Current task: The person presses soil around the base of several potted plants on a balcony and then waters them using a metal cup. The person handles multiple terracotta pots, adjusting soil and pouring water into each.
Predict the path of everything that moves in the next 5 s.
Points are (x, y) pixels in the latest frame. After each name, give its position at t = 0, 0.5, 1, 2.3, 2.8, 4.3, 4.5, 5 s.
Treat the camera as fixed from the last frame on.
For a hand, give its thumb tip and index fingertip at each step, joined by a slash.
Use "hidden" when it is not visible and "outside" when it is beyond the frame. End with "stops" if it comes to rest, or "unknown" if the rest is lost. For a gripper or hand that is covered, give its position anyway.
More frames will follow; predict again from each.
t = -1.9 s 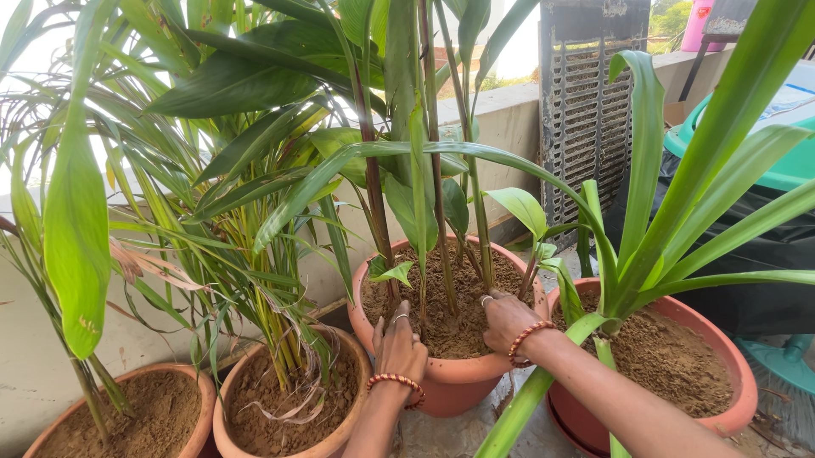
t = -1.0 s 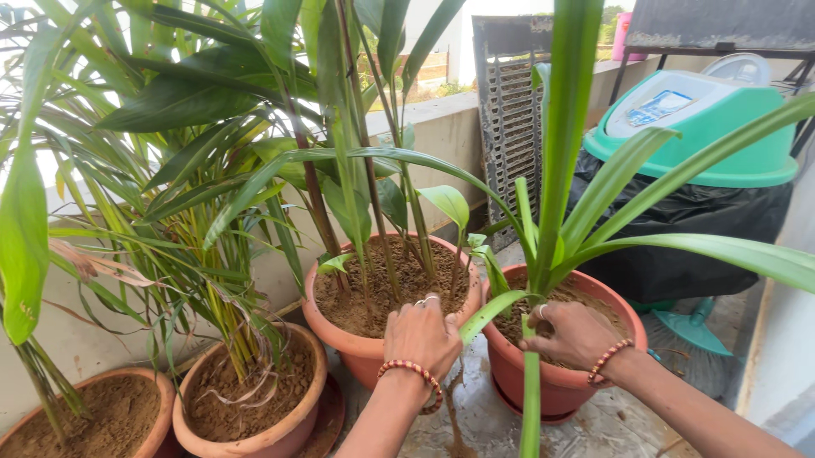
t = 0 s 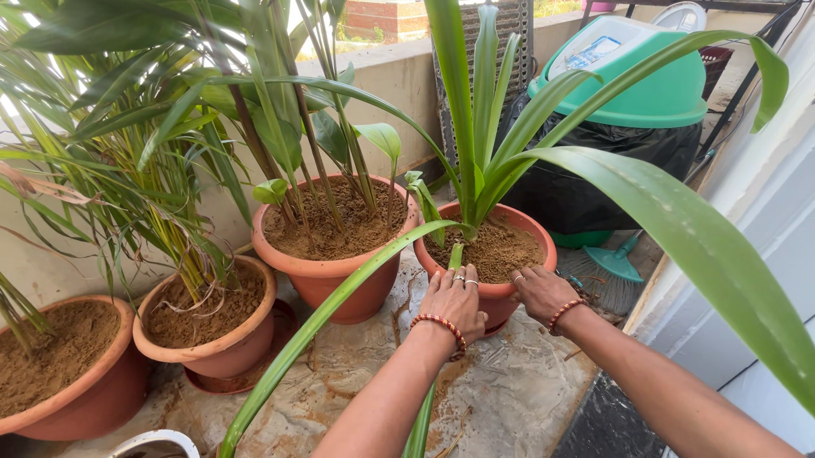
terracotta pot with long strap-leaved plant: (486, 261) (481, 261) (479, 264) (481, 277) (477, 276) (481, 283) stops
left hand: (481, 314)/(464, 264) (465, 310)/(448, 262) (441, 311)/(429, 264) (441, 328)/(443, 296) (453, 305)/(440, 300) (475, 295)/(443, 263) (478, 295)/(444, 262) (476, 298)/(464, 282)
right hand: (515, 300)/(520, 283) (473, 298)/(480, 284) (469, 309)/(486, 289) (513, 332)/(495, 310) (492, 322)/(503, 311) (503, 284)/(505, 269) (492, 284)/(513, 251) (487, 297)/(501, 276)

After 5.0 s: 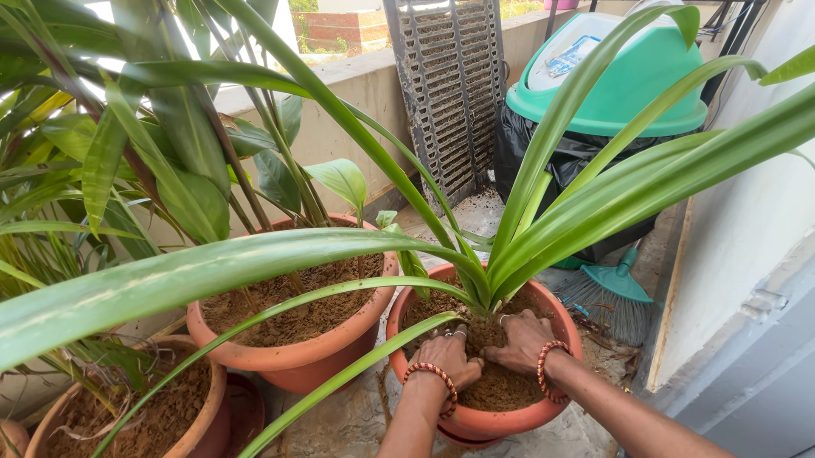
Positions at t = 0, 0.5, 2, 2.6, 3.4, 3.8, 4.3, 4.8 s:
left hand: (476, 363)/(458, 339) (449, 341)/(444, 342) (470, 366)/(451, 321) (457, 339)/(447, 336) (458, 341)/(441, 347) (462, 343)/(439, 343) (477, 344)/(461, 312) (461, 345)/(442, 342)
right hand: (487, 356)/(499, 325) (508, 327)/(493, 309) (500, 340)/(516, 330) (510, 329)/(501, 316) (521, 331)/(523, 316) (502, 337)/(522, 333) (494, 338)/(490, 313) (532, 326)/(518, 295)

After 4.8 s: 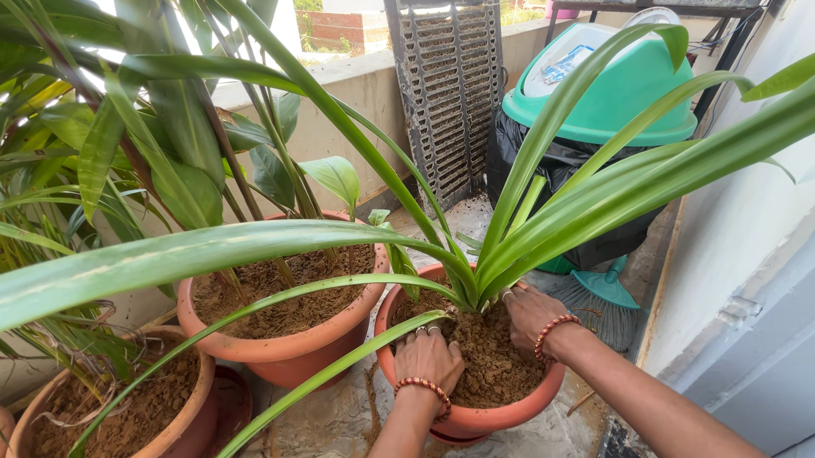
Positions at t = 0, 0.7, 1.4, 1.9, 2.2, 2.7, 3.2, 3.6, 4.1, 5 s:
left hand: (451, 345)/(433, 342) (451, 341)/(438, 364) (470, 349)/(433, 336) (478, 347)/(436, 335) (474, 346)/(439, 348) (478, 361)/(445, 347) (444, 337)/(441, 326) (466, 363)/(441, 337) (471, 364)/(465, 341) (427, 349)/(415, 311)
right hand: (522, 329)/(508, 298) (510, 347)/(519, 332) (493, 328)/(498, 307) (508, 343)/(502, 314) (503, 342)/(509, 318) (502, 354)/(504, 340) (478, 332)/(467, 318) (497, 357)/(481, 348) (490, 349)/(481, 334) (450, 372)/(430, 335)

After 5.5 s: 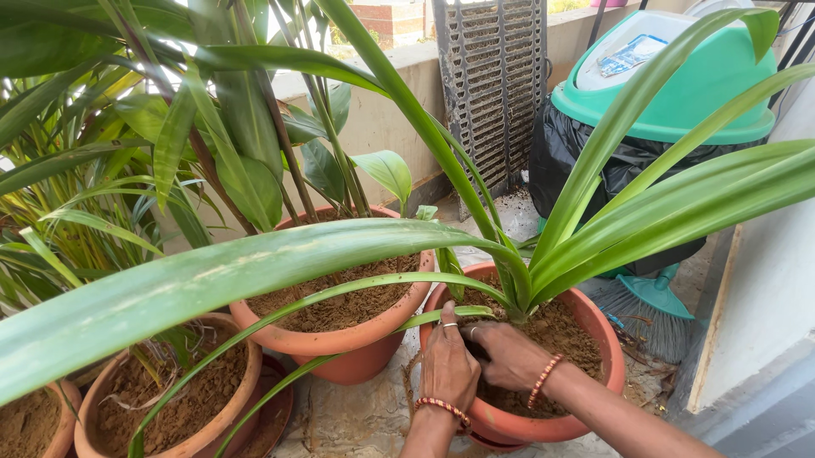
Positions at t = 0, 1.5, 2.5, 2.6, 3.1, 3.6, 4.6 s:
left hand: (456, 346)/(442, 297) (452, 343)/(450, 306) (454, 342)/(451, 312) (454, 342)/(450, 312) (454, 341)/(449, 310) (453, 337)/(442, 302) (452, 338)/(443, 304)
right hand: (476, 360)/(461, 334) (481, 354)/(466, 334) (482, 365)/(483, 352) (482, 367)/(484, 355) (500, 376)/(497, 359) (465, 373)/(459, 361) (477, 361)/(468, 344)

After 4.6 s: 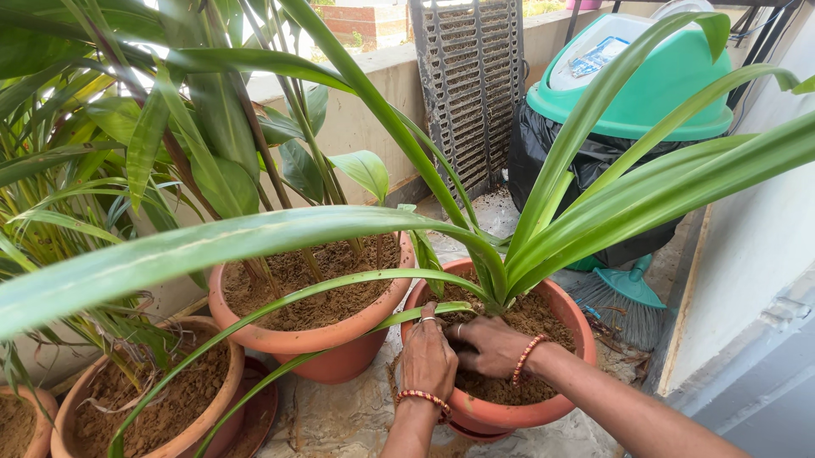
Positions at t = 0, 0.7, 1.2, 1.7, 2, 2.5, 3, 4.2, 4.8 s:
left hand: (436, 336)/(427, 303) (468, 341)/(453, 336) (502, 385)/(483, 325) (475, 365)/(462, 335) (487, 355)/(458, 315) (495, 357)/(457, 313) (497, 357)/(482, 298) (505, 358)/(481, 295) (491, 356)/(453, 317)
right hand: (461, 358)/(453, 341) (510, 361)/(493, 354) (512, 367)/(525, 343) (503, 374)/(487, 356) (530, 336)/(523, 305) (508, 361)/(521, 302) (509, 364)/(519, 306) (511, 373)/(522, 308) (517, 357)/(544, 332)

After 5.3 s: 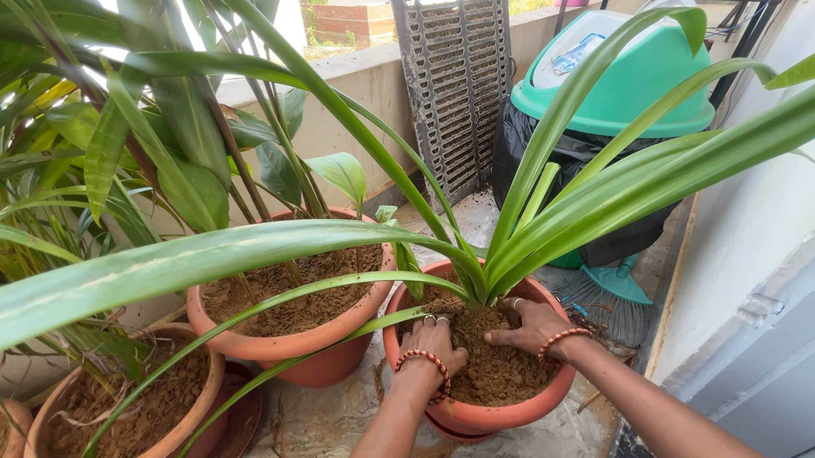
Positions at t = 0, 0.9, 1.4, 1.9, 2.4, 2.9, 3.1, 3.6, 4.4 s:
left hand: (460, 355)/(441, 328) (447, 352)/(443, 324) (428, 349)/(424, 334) (474, 375)/(468, 323) (487, 361)/(435, 318) (477, 369)/(423, 321) (472, 354)/(427, 327) (446, 374)/(436, 368) (470, 378)/(471, 373)
right hand: (487, 341)/(505, 302) (459, 364)/(477, 342) (446, 370)/(437, 338) (515, 336)/(489, 329) (519, 355)/(519, 336) (502, 339)/(503, 298) (481, 360)/(479, 323) (508, 356)/(517, 337) (497, 386)/(511, 353)

